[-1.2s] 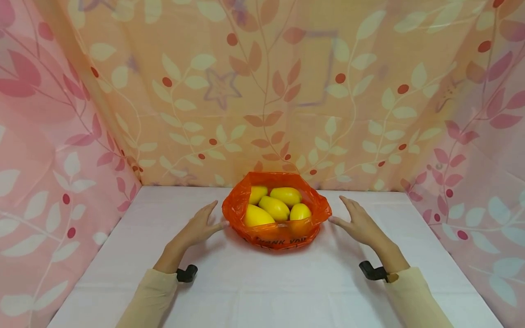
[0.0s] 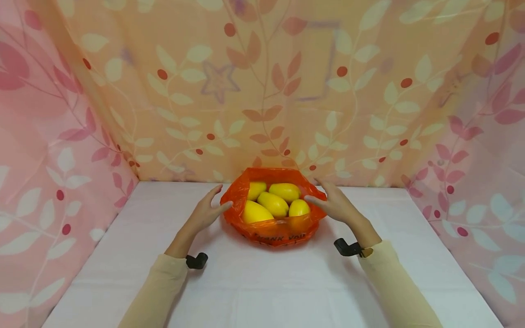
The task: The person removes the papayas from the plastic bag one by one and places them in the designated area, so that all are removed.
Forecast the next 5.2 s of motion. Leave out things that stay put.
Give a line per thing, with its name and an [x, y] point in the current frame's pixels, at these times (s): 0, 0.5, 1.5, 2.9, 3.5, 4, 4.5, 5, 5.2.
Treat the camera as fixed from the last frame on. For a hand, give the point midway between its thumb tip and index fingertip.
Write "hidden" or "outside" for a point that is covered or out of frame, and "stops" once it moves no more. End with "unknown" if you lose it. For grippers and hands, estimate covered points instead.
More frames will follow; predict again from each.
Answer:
large yellow papaya: [258, 216] [258, 216] [258, 216] [255, 214] [254, 215] [254, 214] [257, 210] [267, 196] [275, 191]
left hand: [225, 194] [230, 190] [236, 188] [235, 192] [235, 191] [234, 191] [233, 190] stops

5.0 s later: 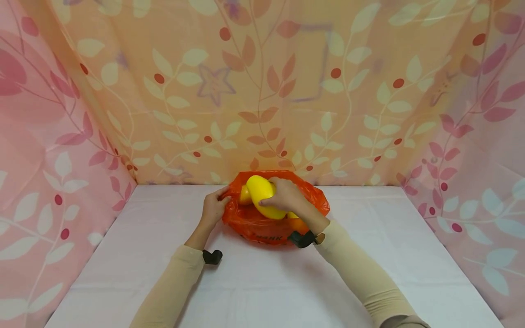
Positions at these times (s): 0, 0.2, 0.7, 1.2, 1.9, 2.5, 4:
large yellow papaya: [265, 197] [272, 191] [294, 172] [309, 170] [331, 175] [335, 185] [335, 194]
right hand: [262, 192] [270, 184] [293, 166] [309, 164] [329, 171] [334, 180] [333, 189]

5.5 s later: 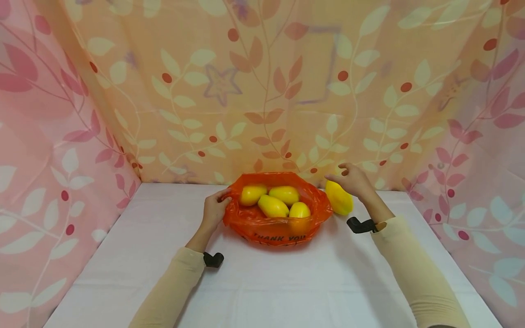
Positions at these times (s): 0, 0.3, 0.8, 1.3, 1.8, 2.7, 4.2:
right hand: [333, 171] [326, 168] [313, 169] [296, 175] [279, 185] [267, 199] [266, 209]

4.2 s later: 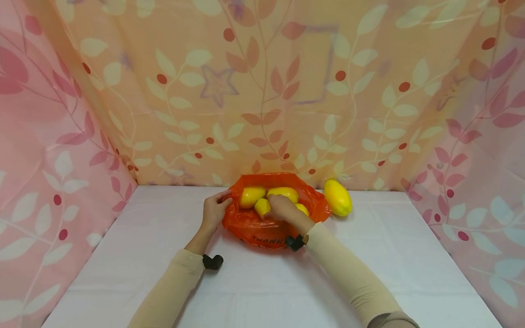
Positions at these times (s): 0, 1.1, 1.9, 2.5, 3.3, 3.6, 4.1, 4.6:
yellow papaya: [267, 209] [267, 209] [268, 207] [279, 198] [313, 178] [326, 176] [340, 174] [351, 177]
right hand: [264, 211] [264, 211] [266, 206] [275, 194] [313, 175] [326, 172] [341, 170] [353, 172]

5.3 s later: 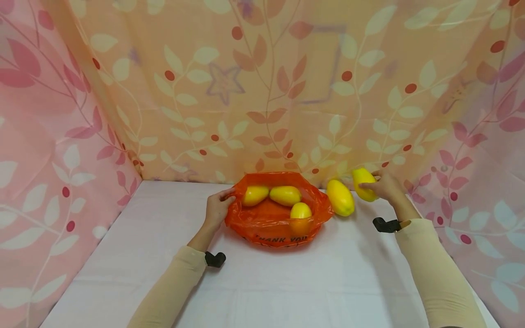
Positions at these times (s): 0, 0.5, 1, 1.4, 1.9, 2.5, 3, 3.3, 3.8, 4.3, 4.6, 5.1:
yellow papaya: [365, 184] [365, 188] [365, 195] stops
right hand: [367, 180] [366, 184] [366, 191] [366, 193] [367, 195] [368, 195] [369, 185] [365, 176] [350, 166] [336, 163] [329, 164] [317, 173]

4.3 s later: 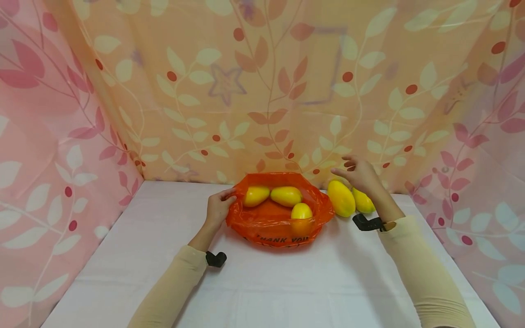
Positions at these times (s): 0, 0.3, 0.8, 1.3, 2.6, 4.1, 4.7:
right hand: [337, 163] [330, 165] [318, 173] [307, 182] [294, 202] [293, 216] [292, 215]

